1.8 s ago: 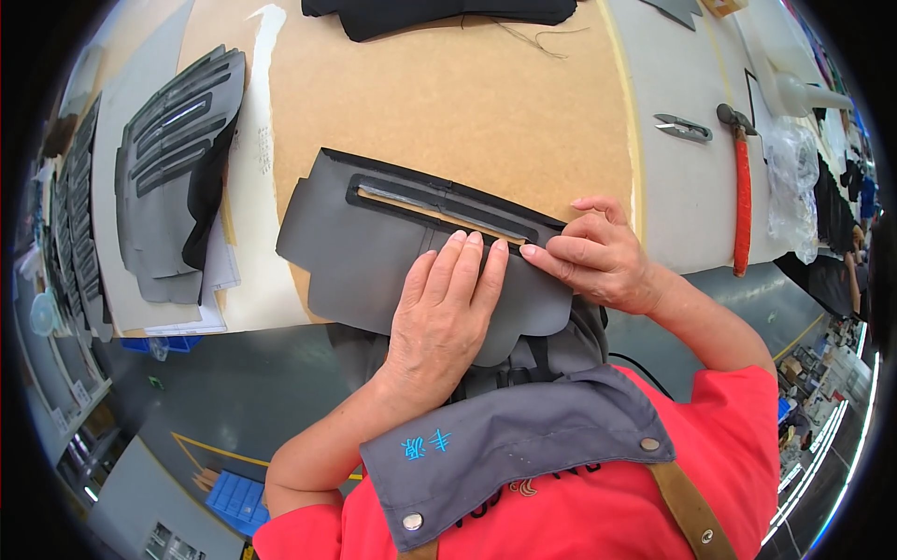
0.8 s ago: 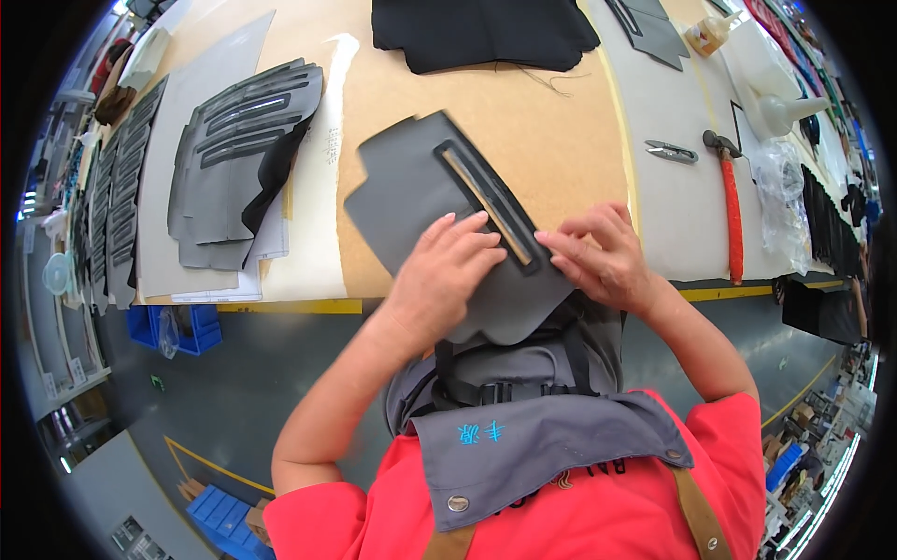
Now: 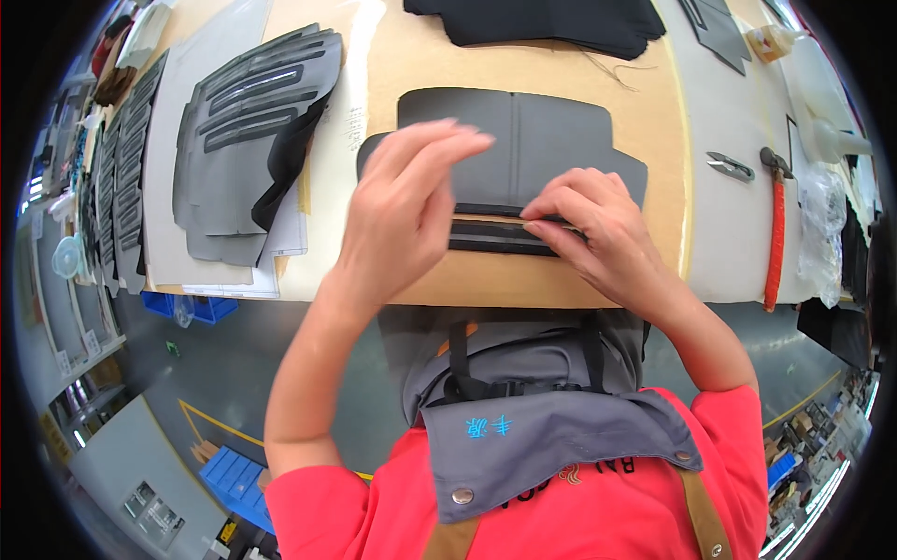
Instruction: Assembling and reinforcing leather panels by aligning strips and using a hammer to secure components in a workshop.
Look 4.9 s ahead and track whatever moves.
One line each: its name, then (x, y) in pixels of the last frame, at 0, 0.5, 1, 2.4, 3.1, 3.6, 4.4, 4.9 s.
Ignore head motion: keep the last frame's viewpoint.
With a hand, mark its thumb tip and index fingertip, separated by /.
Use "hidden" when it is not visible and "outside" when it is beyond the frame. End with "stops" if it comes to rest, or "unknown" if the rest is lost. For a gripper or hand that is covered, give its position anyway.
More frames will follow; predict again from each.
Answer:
left hand: (438, 182)/(491, 161) (428, 262)/(431, 230) (431, 271)/(432, 231) (410, 270)/(435, 232) (392, 287)/(427, 242) (392, 284)/(424, 240) (408, 239)/(407, 226) (421, 228)/(408, 223)
right hand: (535, 228)/(540, 217) (473, 230)/(483, 224) (468, 233)/(461, 223) (484, 257)/(456, 227) (477, 258)/(459, 234) (472, 255)/(456, 235) (482, 253)/(441, 227) (481, 256)/(450, 228)

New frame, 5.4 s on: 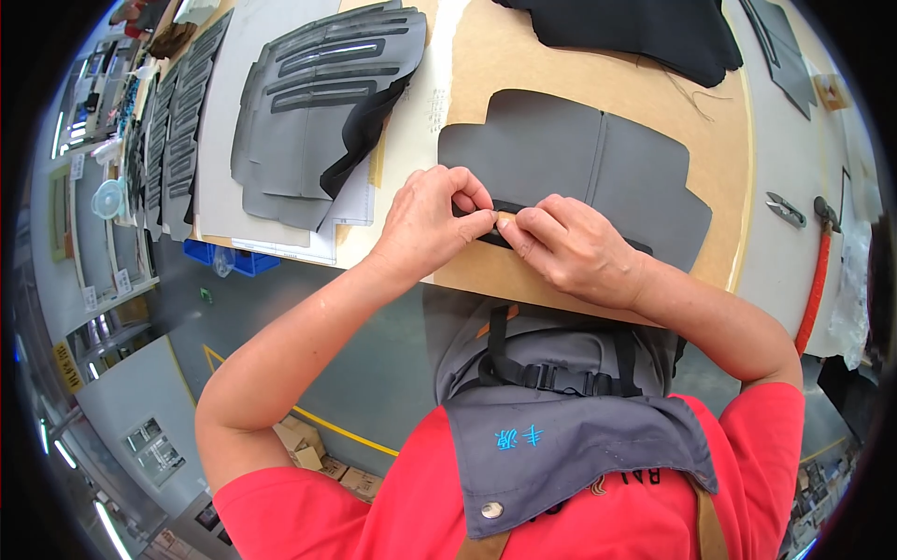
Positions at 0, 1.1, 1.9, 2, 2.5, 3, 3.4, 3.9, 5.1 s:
left hand: (485, 218)/(471, 212) (480, 221)/(472, 207) (478, 243)/(505, 218) (480, 244)/(507, 220) (488, 255)/(514, 221) (498, 264)/(522, 231) (499, 276)/(526, 236) (501, 294)/(534, 240) (516, 297)/(544, 249)
right hand: (535, 245)/(511, 222) (535, 247)/(516, 221) (564, 249)/(533, 227) (565, 253)/(533, 230) (566, 257)/(559, 233) (585, 255)/(549, 235) (583, 271)/(554, 241) (579, 264)/(574, 246) (588, 269)/(585, 255)

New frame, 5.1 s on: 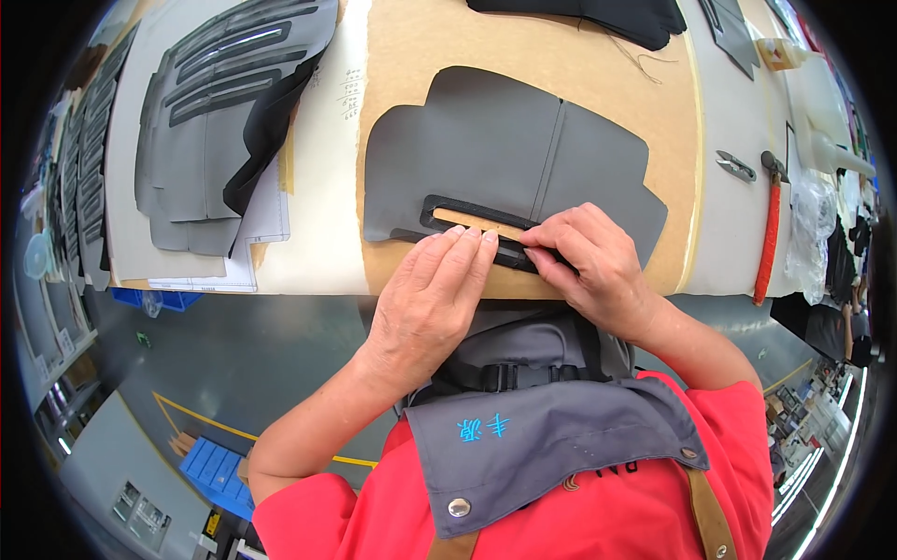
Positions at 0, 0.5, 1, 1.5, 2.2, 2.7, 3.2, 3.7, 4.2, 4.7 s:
left hand: (461, 292)/(487, 235) (460, 291)/(502, 243) (460, 289)/(506, 246) (458, 285)/(505, 250) unknown
right hand: (538, 251)/(534, 237) (552, 264)/(529, 241) (547, 273)/(523, 243) (551, 271)/(534, 248) (553, 278)/(532, 250) (550, 276)/(530, 252) (553, 268)/(542, 250) (554, 278)/(540, 255) stops

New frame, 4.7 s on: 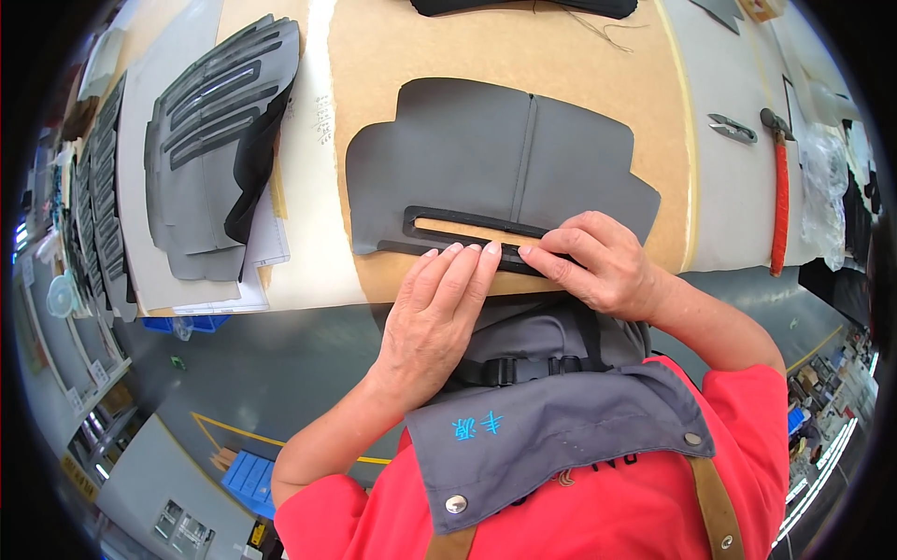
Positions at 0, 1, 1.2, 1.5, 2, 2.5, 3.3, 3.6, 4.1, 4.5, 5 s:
left hand: (460, 294)/(496, 251) (461, 291)/(504, 246) (464, 289)/(510, 245) (467, 288)/(504, 241) (480, 287)/(522, 247) (477, 281)/(518, 232) (504, 284)/(536, 237) (507, 288)/(547, 243) (504, 291)/(539, 250) (464, 283)/(500, 239) (448, 288)/(483, 236)
right hand: (554, 267)/(535, 249) (553, 258)/(532, 244) (558, 258)/(537, 244) (553, 257)/(535, 249) (564, 259)/(550, 246) (571, 251)/(553, 235) (584, 249)/(567, 239) (594, 259)/(572, 245) (598, 261)/(573, 245) (571, 259)/(548, 243) (579, 259)/(556, 240)

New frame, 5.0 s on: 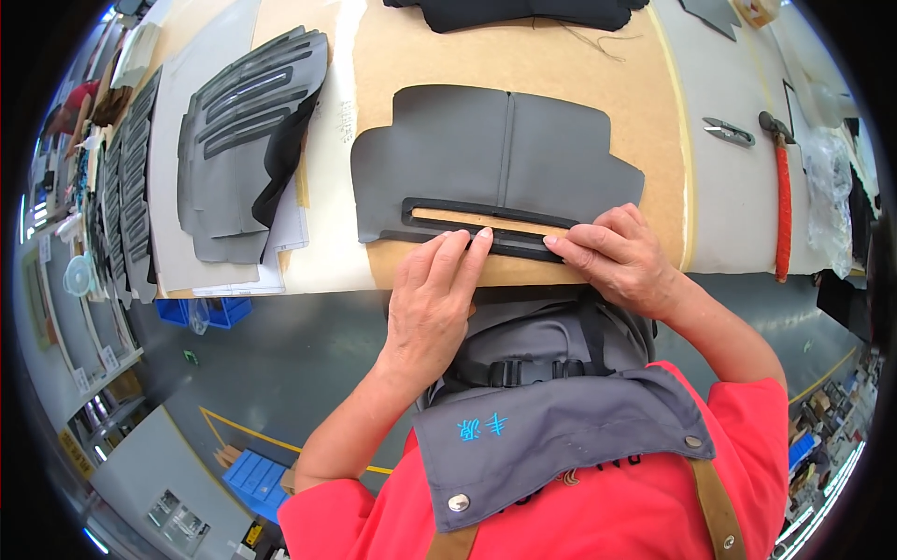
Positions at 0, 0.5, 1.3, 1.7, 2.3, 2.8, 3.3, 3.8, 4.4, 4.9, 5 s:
gray leather panel with slot: (498, 171) (517, 152) (506, 151) (507, 150) (517, 155) (516, 152) (522, 159) stops
red-handled hammer: (783, 181) (785, 177) (601, 193) (588, 192) (602, 225) (657, 265) (614, 251) (612, 248) (655, 246) (664, 257) (694, 275)
left hand: (454, 285)/(487, 235) (465, 268)/(496, 216) (503, 247)/(515, 209) (502, 245)/(514, 209) (499, 252)/(501, 225) (497, 250)/(493, 233) (496, 249)/(519, 216) (492, 257)/(521, 228) (485, 254)/(506, 240) stops
right hand: (579, 261)/(555, 241) (777, 186)/(792, 187) (618, 238)/(624, 181) (632, 235)/(602, 181) (639, 254)/(603, 214) (635, 267)/(622, 219) (636, 275)/(615, 232) (636, 276)/(613, 233) (643, 253)/(640, 209) (665, 277)/(654, 237) (673, 278)/(678, 241)

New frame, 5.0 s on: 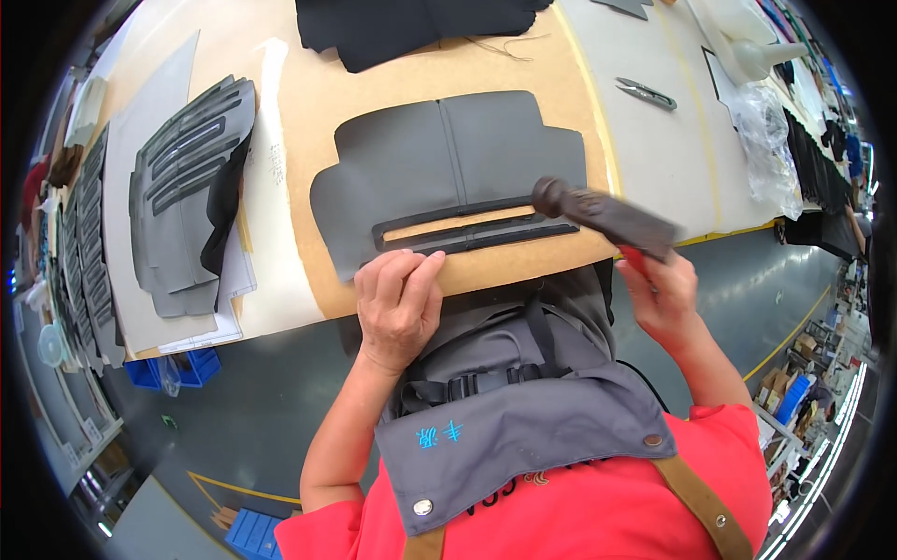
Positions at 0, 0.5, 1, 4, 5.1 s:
gray leather panel with slot: (448, 178) (445, 179) (454, 178) (215, 163) (193, 183)
red-handled hammer: (631, 251) (591, 232) (444, 251) (695, 152) (695, 152)
gray leather panel with slot: (418, 25) (418, 25) (418, 25) (418, 25) (465, 234)
left hand: (420, 275)/(439, 258) (422, 275)/(437, 255) (369, 292)/(384, 277) unknown
right hand: (613, 260)/(608, 221) (595, 252)/(584, 202) (513, 259)/(459, 227) (262, 87)/(271, 71) (423, 176)/(409, 163)

